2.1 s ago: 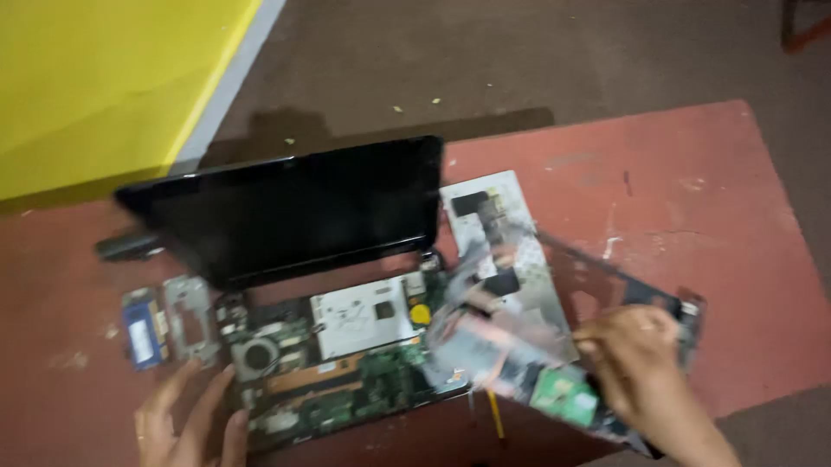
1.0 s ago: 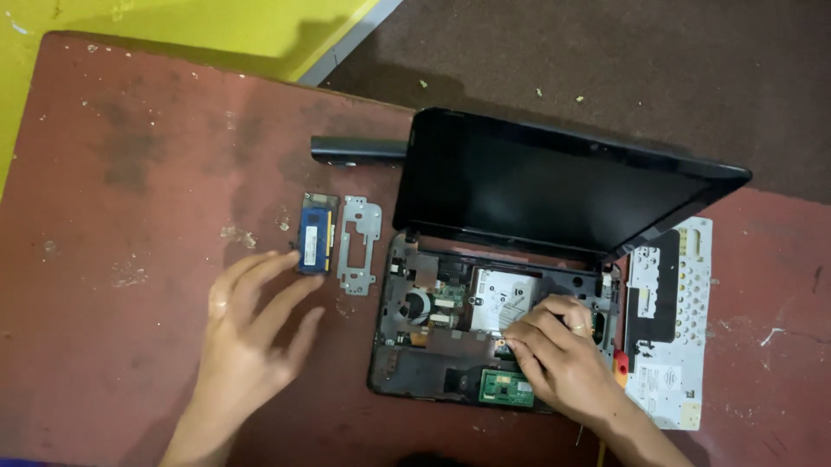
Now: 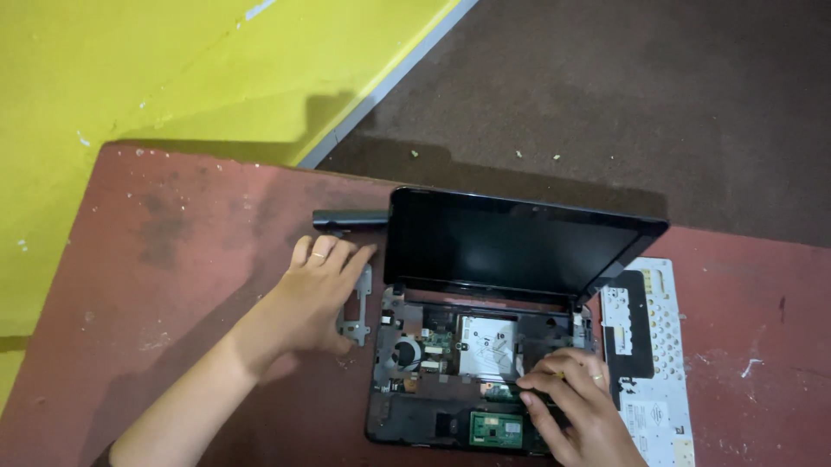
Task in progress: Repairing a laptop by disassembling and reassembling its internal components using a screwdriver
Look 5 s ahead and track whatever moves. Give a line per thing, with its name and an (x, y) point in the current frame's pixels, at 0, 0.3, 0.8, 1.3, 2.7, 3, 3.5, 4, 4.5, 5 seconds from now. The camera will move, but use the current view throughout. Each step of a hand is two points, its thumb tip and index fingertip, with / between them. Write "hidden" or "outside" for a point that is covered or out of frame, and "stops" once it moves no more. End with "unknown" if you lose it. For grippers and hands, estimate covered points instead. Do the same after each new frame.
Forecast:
silver metal bracket: (356, 304) (357, 301) (370, 344) (506, 457) (503, 427) stops
left hand: (350, 356)/(369, 246) (351, 351)/(365, 258) (394, 400)/(333, 284) outside/(468, 423) (475, 443)/(470, 410) (474, 445)/(468, 419) (466, 443)/(462, 411) stops
right hand: (523, 395)/(518, 384) (534, 409)/(530, 403) (532, 440)/(517, 414) (546, 466)/(542, 428) (544, 441)/(547, 407) (537, 451)/(544, 412) (536, 450)/(540, 409) (542, 448)/(543, 411) (539, 449)/(543, 412) (541, 454)/(542, 419)

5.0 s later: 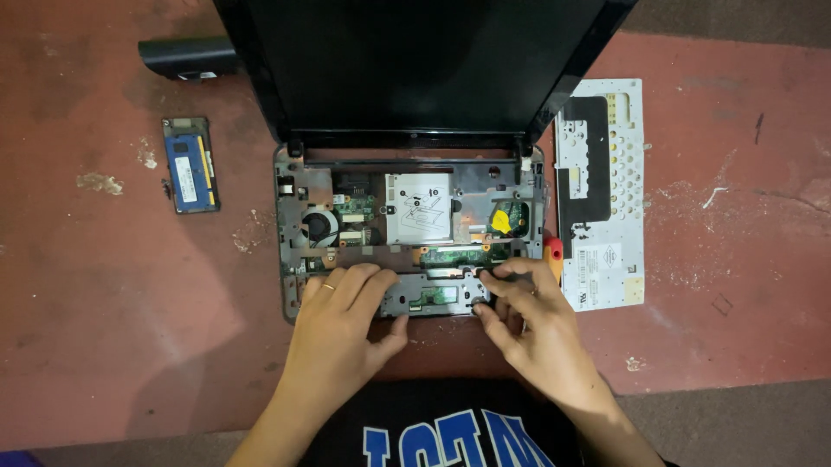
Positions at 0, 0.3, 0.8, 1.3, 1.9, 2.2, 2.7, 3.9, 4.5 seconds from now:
left hand: (403, 315)/(395, 278) (401, 313)/(395, 276) (402, 313)/(397, 275) (402, 313)/(397, 276) (400, 315)/(395, 276) (400, 314)/(395, 279) (347, 331)/(333, 292) (382, 308)/(378, 293) (382, 309)/(380, 291)
right hand: (481, 312)/(482, 278) (483, 314)/(483, 278) (485, 308)/(489, 269) (486, 308)/(486, 273) (483, 312)/(482, 277) (484, 312)/(483, 273) (552, 301)/(569, 252) (470, 313)/(477, 268) (476, 311)/(491, 264)

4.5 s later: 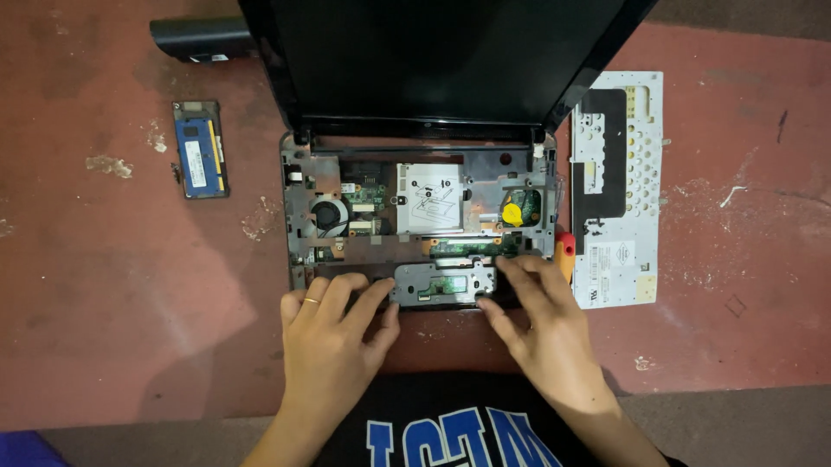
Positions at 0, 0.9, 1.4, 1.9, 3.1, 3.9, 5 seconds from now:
yellow screwdriver with red cap: (565, 265) (565, 265) (565, 265) (562, 303) outside hidden outside
left hand: (389, 300)/(388, 282) (391, 296)/(390, 281) (346, 301)/(336, 277) (348, 299)/(338, 296) (402, 317)/(388, 284) (417, 320)/(407, 285) (426, 341)/(419, 292)
right hand: (484, 305)/(502, 258) (498, 295)/(494, 261) (575, 294)/(592, 255) (552, 303)/(570, 224) (621, 329)/(549, 308) unknown

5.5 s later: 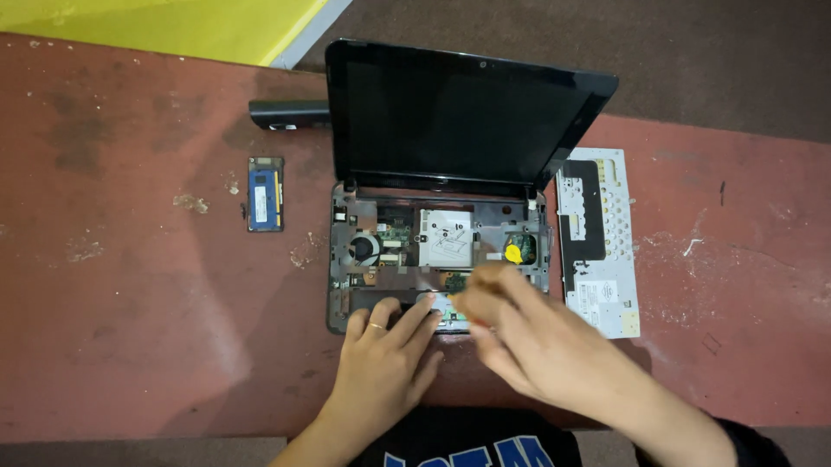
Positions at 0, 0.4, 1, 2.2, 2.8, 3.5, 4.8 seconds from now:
yellow screwdriver with red cap: (470, 305) (469, 301) (480, 298) (469, 299) (469, 300) (547, 290) (545, 336)
left hand: (438, 353)/(437, 313) (478, 326)/(472, 268) (483, 334)/(478, 273) (478, 321)/(468, 297) (425, 334)/(426, 271) (408, 341)/(405, 275) (387, 310)/(354, 312)
right hand: (477, 325)/(473, 310) (442, 309)/(508, 300) (453, 299)/(516, 302) (429, 334)/(506, 296) (467, 316)/(480, 306) (544, 309)/(575, 276) (598, 355)/(593, 328)

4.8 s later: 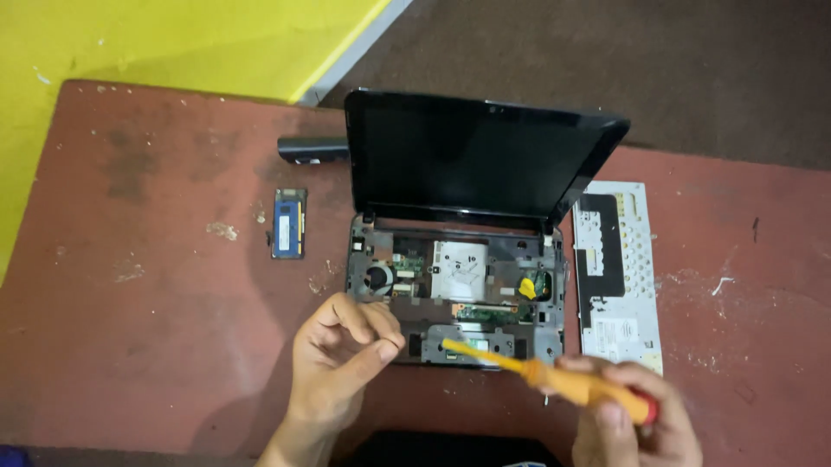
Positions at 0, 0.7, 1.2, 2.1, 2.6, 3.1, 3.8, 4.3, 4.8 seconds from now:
yellow screwdriver with red cap: (552, 377) (548, 404) (606, 363) (559, 341) (530, 343) (538, 335) (539, 338) (544, 340) (528, 338)
left hand: (392, 345)/(360, 344) (409, 348)/(358, 350) (452, 355)/(431, 320) (475, 360)/(474, 320) (474, 362)/(472, 323) (539, 355)/(542, 337) (532, 345)/(558, 324) (530, 339)/(544, 333) (535, 356)/(547, 318)
right hand: (606, 402)/(602, 373) (603, 443)/(604, 414) (638, 381)/(699, 377) (560, 357)/(594, 357) (551, 372)/(530, 345) (537, 372)/(541, 281) (573, 368)/(542, 329) (569, 367)/(543, 327) (560, 371)/(511, 336)

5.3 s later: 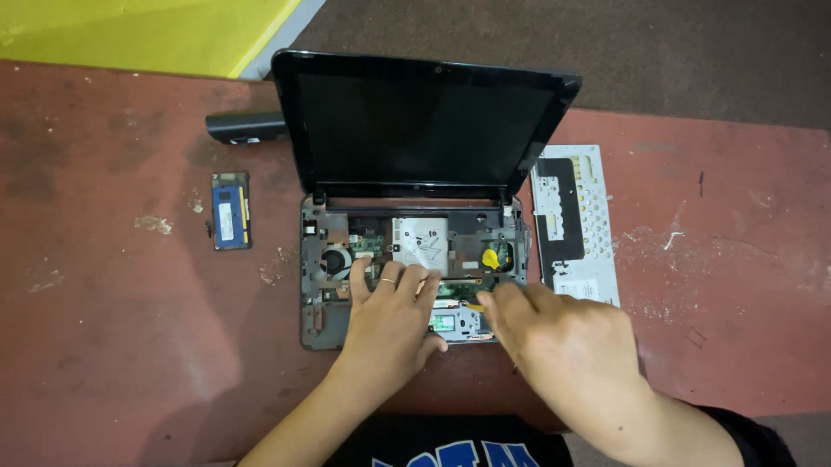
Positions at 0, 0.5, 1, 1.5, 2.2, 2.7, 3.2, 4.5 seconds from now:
yellow screwdriver with red cap: (479, 307) (520, 312) (628, 316) (575, 314) (525, 361) (523, 367) (514, 382) (553, 344)
left hand: (442, 347)/(435, 273) (444, 344)/(436, 271) (382, 333)/(374, 287) (350, 321)/(353, 322) (356, 337)/(376, 338) (377, 324)/(389, 327) (379, 311)/(392, 316) (459, 346)/(449, 299)
right hand: (482, 300)/(516, 315) (516, 316)/(539, 300) (688, 304)/(684, 308) (615, 296)/(617, 300) (586, 363)/(582, 356) (588, 376)/(583, 374) (550, 415)/(569, 417) (571, 356)/(579, 351)

